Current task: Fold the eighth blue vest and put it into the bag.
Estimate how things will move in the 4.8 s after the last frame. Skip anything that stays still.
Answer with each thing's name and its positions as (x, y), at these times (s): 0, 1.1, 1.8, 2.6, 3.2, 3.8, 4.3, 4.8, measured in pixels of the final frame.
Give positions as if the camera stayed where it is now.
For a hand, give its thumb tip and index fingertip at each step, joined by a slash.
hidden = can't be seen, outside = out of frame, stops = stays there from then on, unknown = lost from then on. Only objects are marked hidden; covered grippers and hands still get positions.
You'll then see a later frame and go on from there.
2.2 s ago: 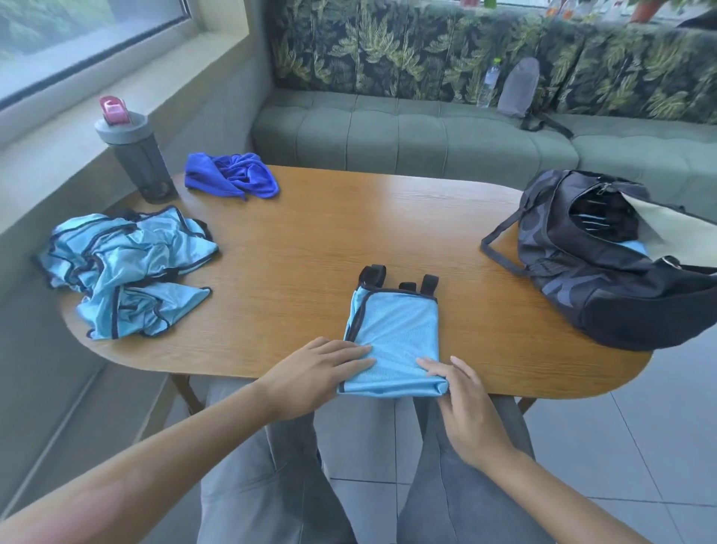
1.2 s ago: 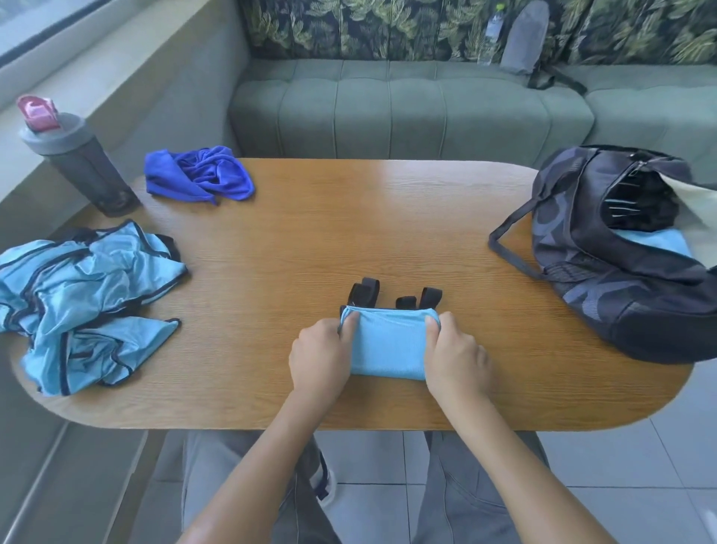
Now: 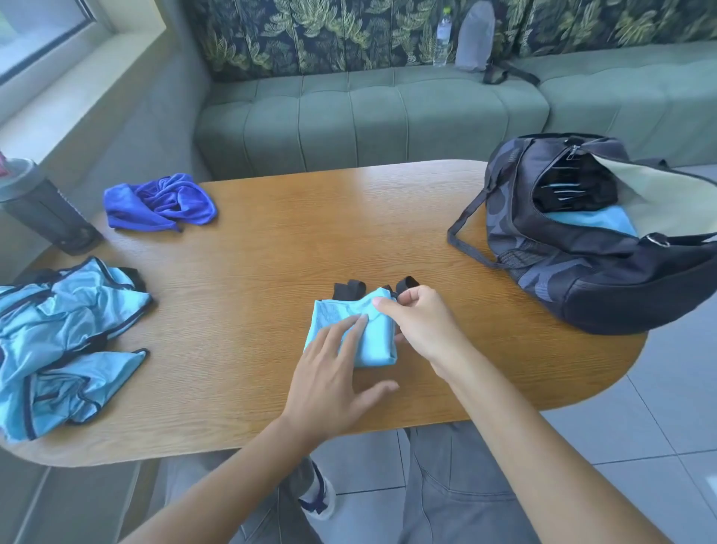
light blue vest with black trim: (358, 325) (433, 356) (622, 221) (607, 202) (588, 210) (590, 213) (582, 224) (591, 207)
left hand: (390, 375)/(363, 322) (422, 316)/(442, 316) (555, 235)/(557, 253) (570, 179)/(581, 183) (542, 212)/(552, 194) (548, 223)/(543, 232) (550, 233)/(548, 221) (571, 235)/(538, 235)
right hand: (378, 296)/(394, 300) (455, 314)/(463, 237) (675, 169)/(677, 177) (634, 204)/(597, 203) (629, 223)/(594, 209) (638, 222)/(622, 228) (617, 237)/(584, 214) (584, 219)/(568, 220)

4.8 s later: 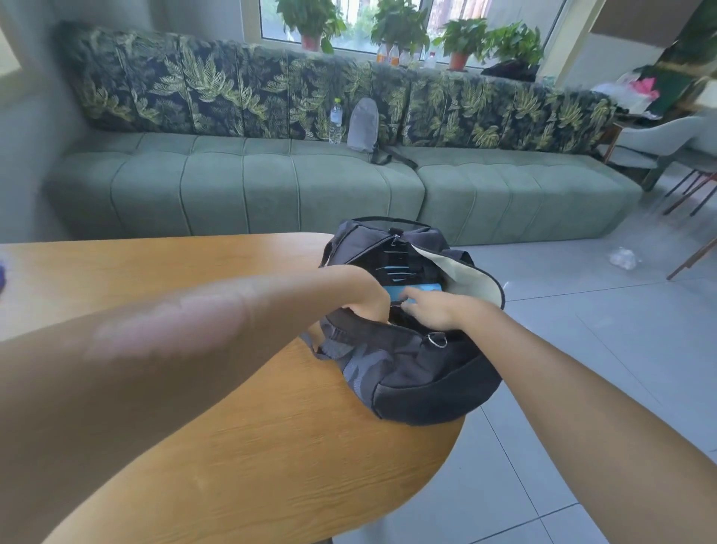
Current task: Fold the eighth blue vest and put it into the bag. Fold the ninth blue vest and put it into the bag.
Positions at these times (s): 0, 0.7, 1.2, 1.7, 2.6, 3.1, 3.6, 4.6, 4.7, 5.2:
light blue vest with black trim: (406, 293) (417, 289) (350, 315) stops
light blue vest with black trim: outside outside outside outside outside outside (125, 334) (88, 261) (109, 292) (151, 350)
left hand: (385, 321)/(363, 319) (381, 311)/(376, 314) (276, 314)/(278, 311) outside outside outside outside unknown
right hand: (406, 302)/(399, 301) (408, 323)/(384, 329) (368, 270)/(344, 261) (101, 390)/(81, 374) outside outside (160, 373)/(140, 363) outside outside (66, 452)/(79, 391)

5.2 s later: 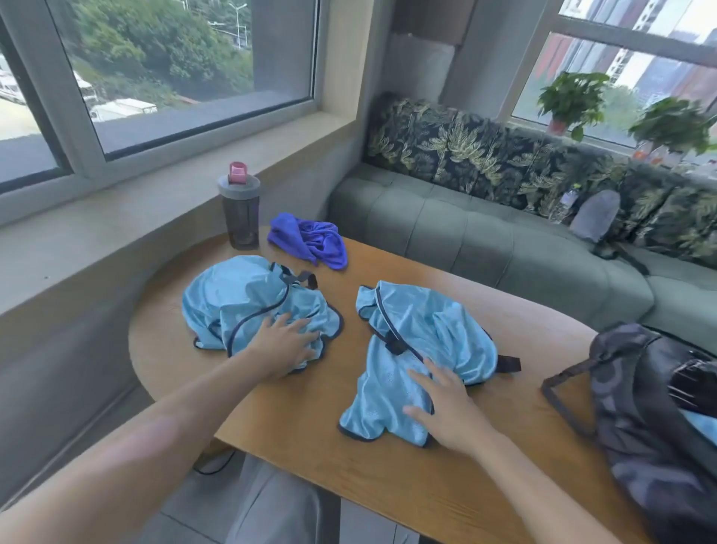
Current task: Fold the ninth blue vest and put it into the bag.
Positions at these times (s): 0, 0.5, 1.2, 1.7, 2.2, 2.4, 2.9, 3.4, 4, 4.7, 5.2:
light blue vest with black trim: (417, 353) (425, 354) (472, 366) (451, 363) (450, 367) (455, 363) (493, 328) (459, 351) (452, 382) (457, 403) (452, 394)
light blue vest with black trim: (255, 305) (190, 304) stops
left hand: (312, 352)/(317, 332) (270, 351)/(286, 335) (375, 366)/(379, 353) (363, 398)/(371, 382) (380, 396)/(378, 378) (391, 392)/(377, 364) (382, 317)/(380, 326) (361, 318)/(365, 345) (341, 373)/(350, 392) (348, 405)/(335, 425) (346, 403)/(333, 427)
right hand: (406, 406)/(410, 367) (446, 390)/(426, 384) (457, 407)/(461, 378) (470, 371)/(476, 379) (467, 368)/(469, 366) (453, 428)/(465, 407) (636, 261)/(642, 242) (431, 428)/(430, 397) (518, 486)/(532, 473) (523, 526)/(539, 541) (505, 484)/(509, 473)

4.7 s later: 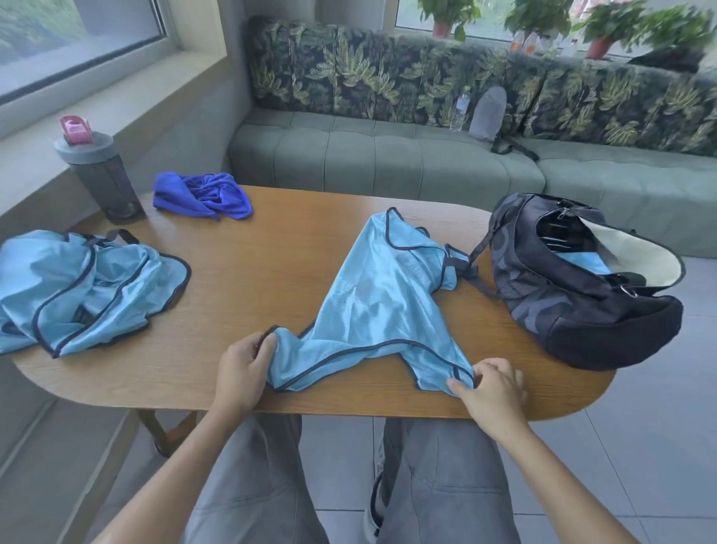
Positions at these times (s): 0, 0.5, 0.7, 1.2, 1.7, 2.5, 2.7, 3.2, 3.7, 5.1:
light blue vest with black trim: (379, 303) (372, 297) (375, 297) (374, 302) (400, 379) outside outside (575, 497) outside (431, 428)
left hand: (272, 333)/(269, 357) (270, 333)/(267, 359) (273, 335)/(270, 359) (291, 338)/(270, 366) (239, 304)/(284, 338) unknown
right hand: (449, 380)/(462, 385) (419, 347)/(421, 338) (431, 390)/(438, 385) (396, 354)/(402, 366) (565, 289)/(521, 290) unknown

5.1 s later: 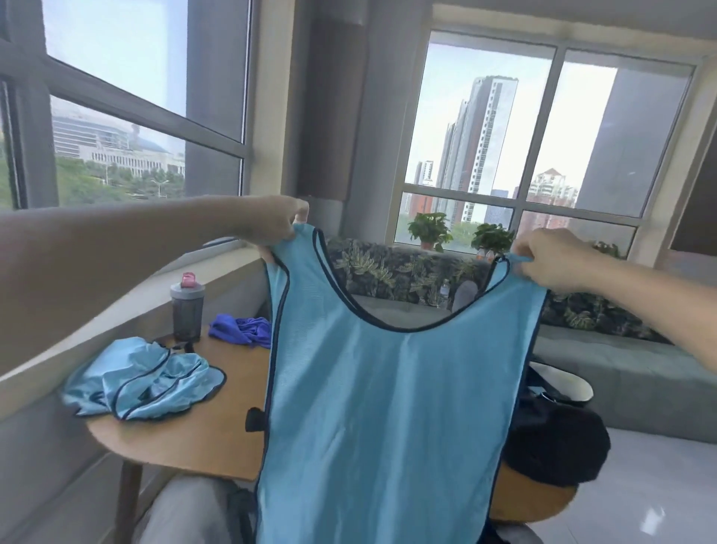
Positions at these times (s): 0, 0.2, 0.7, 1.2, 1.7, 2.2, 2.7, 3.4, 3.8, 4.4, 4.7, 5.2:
light blue vest with black trim: (390, 426) (388, 407) (378, 393) (370, 412) (377, 429) (376, 419) (360, 416) (348, 469) (346, 476) (356, 426) stops
left hand: (294, 232)/(299, 228) (277, 241)/(285, 248) (301, 271)/(308, 270) (273, 303)/(271, 298) (272, 249)/(268, 248) (276, 261)/(272, 267) (290, 297)/(286, 298) (283, 382)/(295, 369) (305, 393)/(300, 388) (333, 351)/(331, 341) (332, 346)/(331, 336) (329, 418)/(330, 401)
right hand: (521, 267)/(533, 268) (507, 262)/(511, 266) (457, 284)/(452, 289) (476, 305)/(472, 311) (500, 270)/(494, 282) (477, 285)/(474, 295) (435, 312)/(437, 314) (412, 387)/(406, 375) (394, 396)/(396, 385) (383, 359)/(385, 351) (384, 355)/(383, 347) (390, 387)/(385, 377)

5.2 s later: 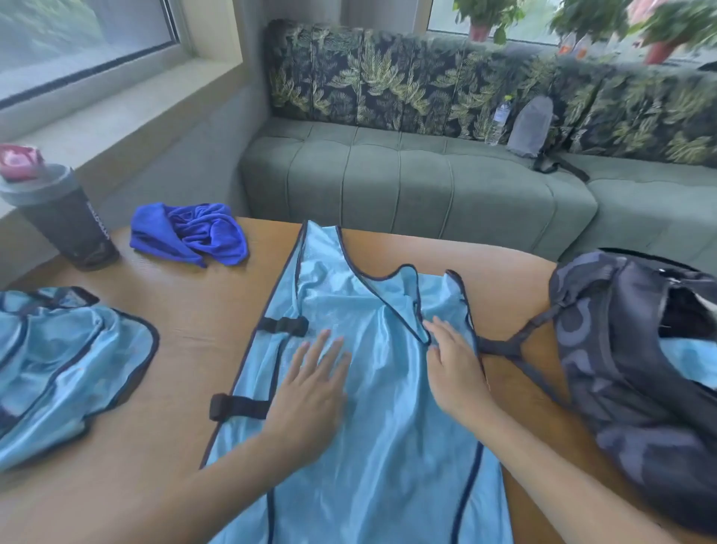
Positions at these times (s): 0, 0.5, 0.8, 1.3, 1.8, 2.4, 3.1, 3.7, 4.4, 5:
light blue vest with black trim: (370, 409) (374, 407) (374, 381) (371, 366) (380, 368) (382, 367) (373, 382) (365, 405) (360, 438) (362, 440)
left hand: (335, 402)/(336, 365) (349, 356)/(347, 329) (349, 329)/(340, 299) (347, 333)/(338, 304) (346, 327)/(338, 295) (343, 311)/(338, 297) (326, 316)/(314, 277) (226, 423)/(239, 376) (198, 512)/(225, 449) outside/(212, 539)
right hand: (435, 345)/(426, 320) (442, 325)/(436, 334) (425, 280)/(421, 273) (447, 245)/(447, 230) (450, 274)/(457, 259) (441, 275)/(448, 254) (447, 296)/(456, 277) (480, 430)/(481, 378) (506, 526)/(491, 502) outside

